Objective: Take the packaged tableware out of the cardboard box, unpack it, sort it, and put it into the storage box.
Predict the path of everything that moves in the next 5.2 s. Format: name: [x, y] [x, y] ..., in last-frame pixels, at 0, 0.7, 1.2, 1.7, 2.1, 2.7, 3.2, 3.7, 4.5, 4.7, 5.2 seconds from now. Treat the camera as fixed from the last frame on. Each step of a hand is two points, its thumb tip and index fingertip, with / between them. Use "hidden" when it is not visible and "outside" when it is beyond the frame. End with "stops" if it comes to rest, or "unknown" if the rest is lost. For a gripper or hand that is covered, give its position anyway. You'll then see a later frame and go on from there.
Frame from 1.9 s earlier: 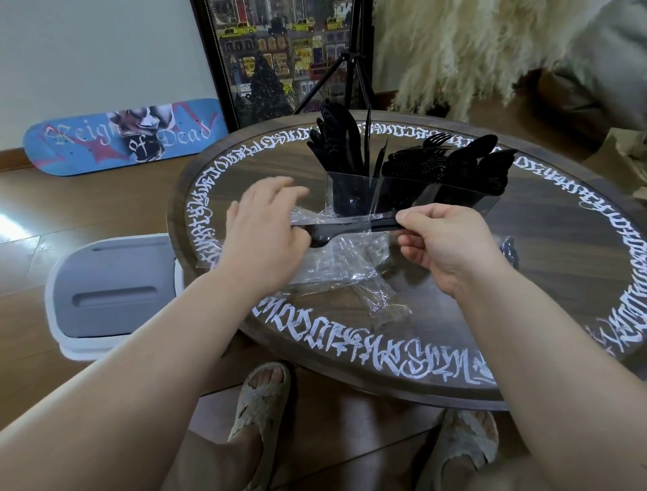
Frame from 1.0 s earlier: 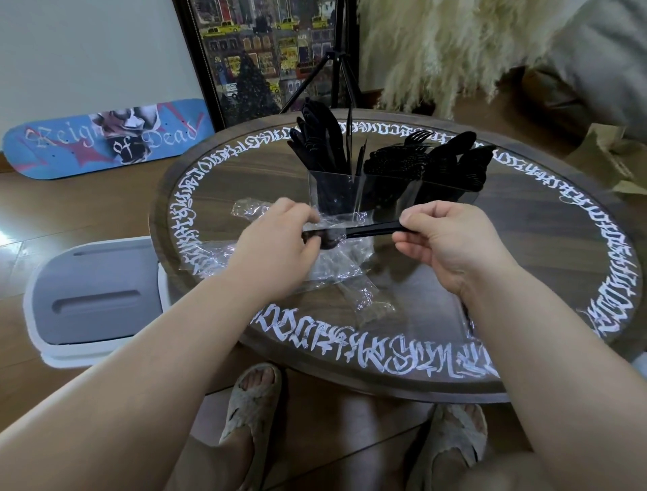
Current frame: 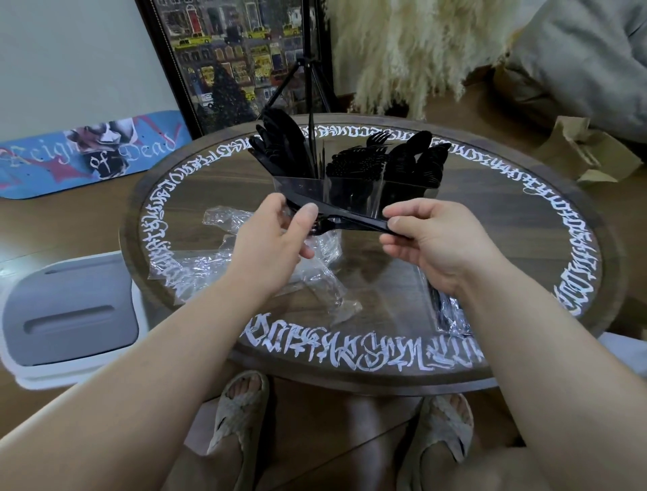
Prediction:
black plastic knife: [342, 214] [333, 252] [321, 236] [321, 235] [244, 154] [295, 140] hidden hidden hidden hidden hidden
black plastic fork: hidden hidden hidden hidden [363, 231] [379, 223] [366, 219] [331, 68] hidden hidden hidden
black plastic spoon: hidden hidden hidden hidden [359, 221] [376, 215] [371, 213] [384, 203] [495, 102] [454, 128] hidden
left hand: [311, 203]/[301, 217] [318, 225]/[313, 222] [296, 212]/[304, 212] [301, 211]/[308, 199] [224, 131]/[230, 119] [296, 132]/[291, 137] [343, 187]/[363, 178] [310, 27]/[319, 33] [396, 184]/[406, 146] [396, 180]/[408, 147] [394, 183]/[403, 155]
right hand: [388, 222]/[382, 216] [326, 229]/[309, 235] [315, 208]/[315, 229] [316, 209]/[319, 225] [357, 183]/[343, 181] [378, 175]/[363, 188] [363, 179]/[354, 174] [401, 165]/[404, 154] [555, 82]/[552, 73] [492, 109]/[482, 104] [440, 154]/[454, 112]

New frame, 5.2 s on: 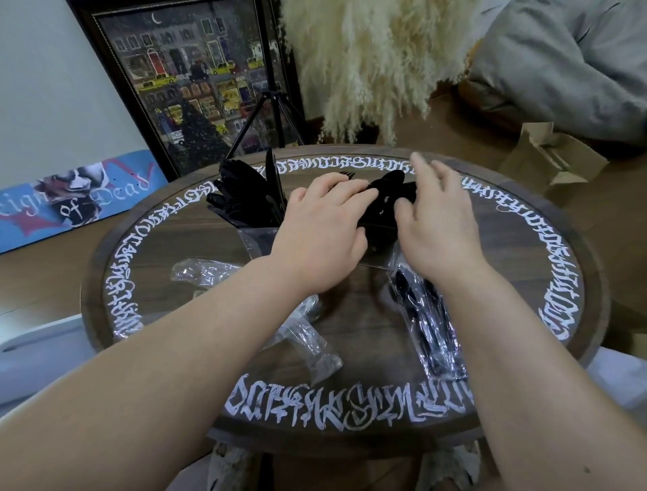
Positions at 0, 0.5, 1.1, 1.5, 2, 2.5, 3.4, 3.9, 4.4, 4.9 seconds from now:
clear plastic wrapper: [445, 319] [445, 319] [464, 321] [414, 285] [308, 296] [264, 300] [260, 306] [267, 297] [262, 286] [260, 282]
left hand: [361, 229]/[369, 197] [410, 303]/[405, 282] [418, 339]/[414, 291] [391, 272]/[377, 229] [269, 276]/[271, 278] [245, 287]/[242, 261] [261, 295]/[245, 330] [269, 293]/[262, 311] [257, 285]/[246, 312] [248, 276]/[242, 312]
right hand: [405, 194]/[414, 150] [429, 260]/[450, 247] [445, 302]/[461, 313] [425, 293]/[430, 291] [344, 277]/[343, 271] [288, 295]/[289, 297] [267, 283]/[274, 297] [300, 288]/[282, 280] [311, 255]/[310, 253] [291, 270]/[280, 276]

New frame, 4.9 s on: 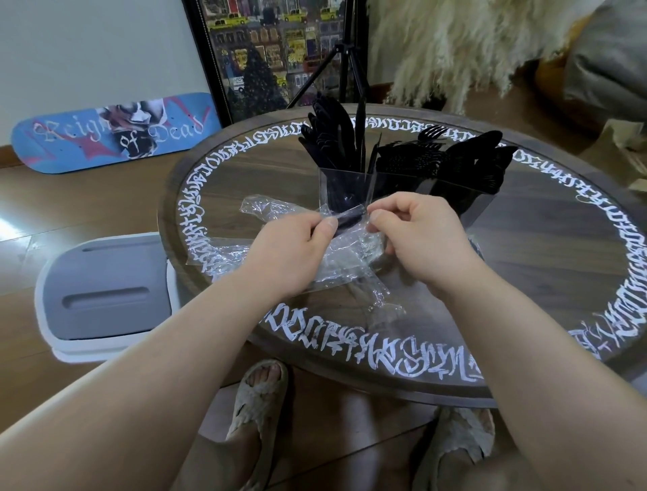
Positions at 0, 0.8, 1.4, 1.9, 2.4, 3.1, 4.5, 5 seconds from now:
clear plastic wrapper: [346, 218] [348, 220] [349, 217] [348, 217] [341, 216] [350, 225] [325, 241] [335, 328]
black plastic knife: hidden [353, 223] [351, 216] [354, 214] [359, 213] [359, 224] [391, 211] [380, 207]
left hand: [333, 211]/[318, 246] [325, 207]/[328, 199] [283, 205]/[296, 205] [274, 207]/[292, 205] [284, 210]/[289, 193] [327, 216]/[336, 217] [320, 228]/[323, 201] [366, 198]/[360, 203]
right hand: [374, 213]/[363, 216] [388, 209]/[382, 216] [404, 199]/[403, 208] [409, 197]/[406, 205] [417, 193]/[415, 202] [390, 211]/[387, 216] [417, 219]/[414, 227] [403, 225]/[401, 232]

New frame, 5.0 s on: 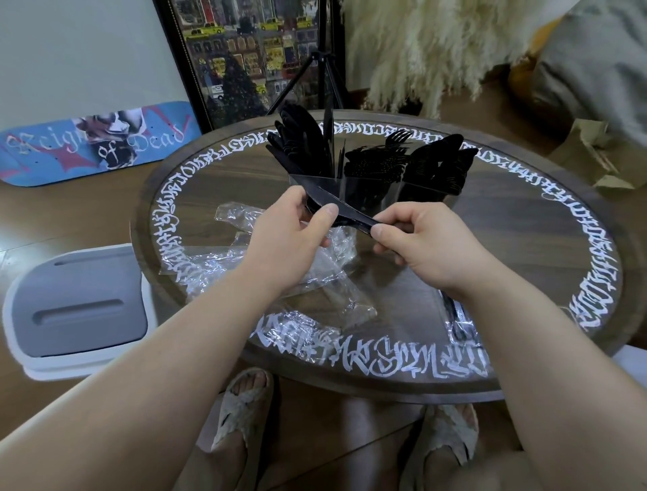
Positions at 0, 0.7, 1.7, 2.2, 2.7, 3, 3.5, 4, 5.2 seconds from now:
black plastic knife: [346, 211] [364, 242] [293, 136] [299, 107] [320, 139] [325, 152] hidden hidden hidden
black plastic fork: hidden hidden hidden hidden [417, 222] [420, 223] [397, 195] [390, 106] hidden
black plastic spoon: hidden hidden [406, 205] [421, 197] [412, 211] [414, 212] [413, 195] [468, 174] [471, 133]
left hand: [332, 203]/[327, 208] [345, 219]/[343, 210] [278, 121]/[278, 132] [294, 74]/[300, 79] [319, 124]/[314, 140] [327, 149]/[324, 141] [373, 145]/[388, 153] [379, 68]/[386, 56] [438, 182]/[443, 133]
right hand: [369, 228]/[367, 234] [351, 234]/[341, 215] [403, 197]/[390, 187] [422, 191]/[408, 180] [410, 190]/[395, 181] [411, 186]/[394, 181] [406, 170]/[395, 162] [480, 126]/[480, 123] [507, 120]/[493, 117]

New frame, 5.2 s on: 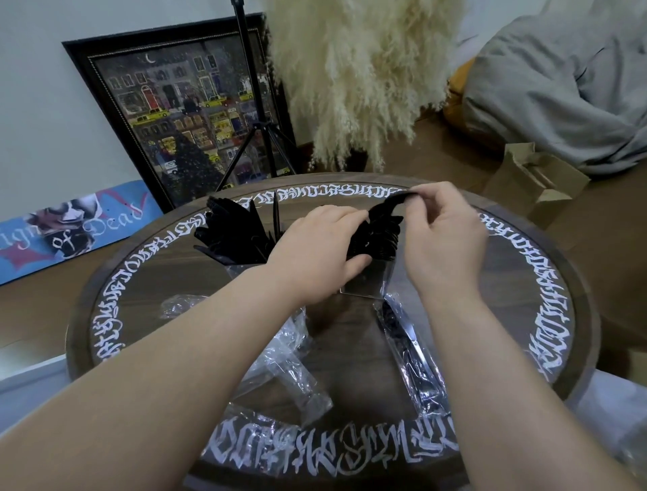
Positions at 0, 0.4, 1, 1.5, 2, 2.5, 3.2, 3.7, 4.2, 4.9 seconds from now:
black plastic spoon: [387, 208] [369, 225] hidden hidden hidden hidden hidden hidden hidden hidden
clear plastic wrapper: [409, 354] [409, 354] [409, 354] [424, 354] [387, 337] [315, 332] [242, 325] [239, 320] [242, 319] [249, 313]
left hand: [370, 253]/[367, 204] [368, 253]/[365, 203] [386, 317]/[380, 285] [382, 355]/[380, 313] [395, 346]/[378, 331] [302, 325]/[282, 331] [216, 322]/[202, 337] [215, 316]/[205, 325] [220, 317]/[206, 325] [197, 309]/[200, 288]
right hand: [416, 193]/[404, 191] [385, 220]/[372, 200] [427, 276]/[427, 270] [419, 374]/[440, 364] [393, 358]/[395, 356] [357, 318]/[346, 324] [285, 300]/[296, 314] [278, 285]/[263, 284] [266, 309]/[256, 301] [294, 289]/[288, 303]

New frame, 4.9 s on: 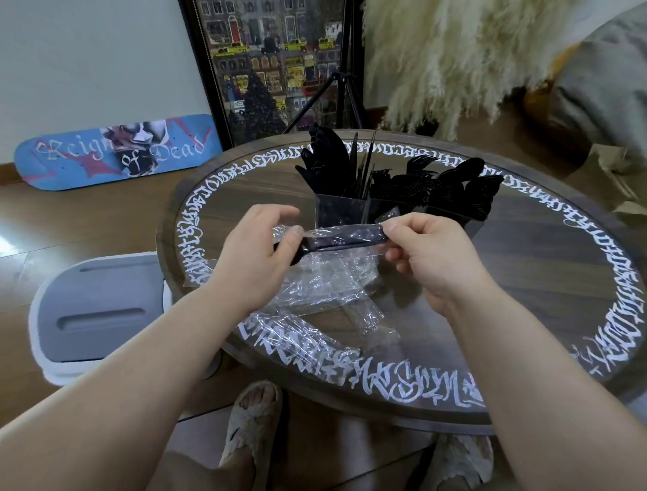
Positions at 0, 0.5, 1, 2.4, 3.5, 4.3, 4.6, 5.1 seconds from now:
clear plastic wrapper: [337, 239] [335, 239] [331, 235] [295, 244] hidden hidden hidden hidden
black plastic knife: [342, 239] [338, 237] [341, 233] [413, 249] [409, 275] [363, 236] [370, 233] [385, 179]
black plastic spoon and fork: hidden hidden hidden [411, 240] [447, 255] [411, 259] [415, 258] [415, 248]
left hand: [295, 223]/[295, 206] [272, 224]/[276, 233] [274, 223]/[282, 228] [372, 213]/[374, 234] [397, 222]/[387, 219] [366, 131]/[372, 133] [370, 132]/[377, 134] [370, 149]/[380, 141]
right hand: [385, 225]/[381, 235] [393, 223]/[395, 234] [388, 222]/[395, 228] [468, 247]/[478, 250] [434, 232]/[422, 227] [386, 238]/[375, 229] [387, 236]/[385, 230] [390, 224]/[384, 216]

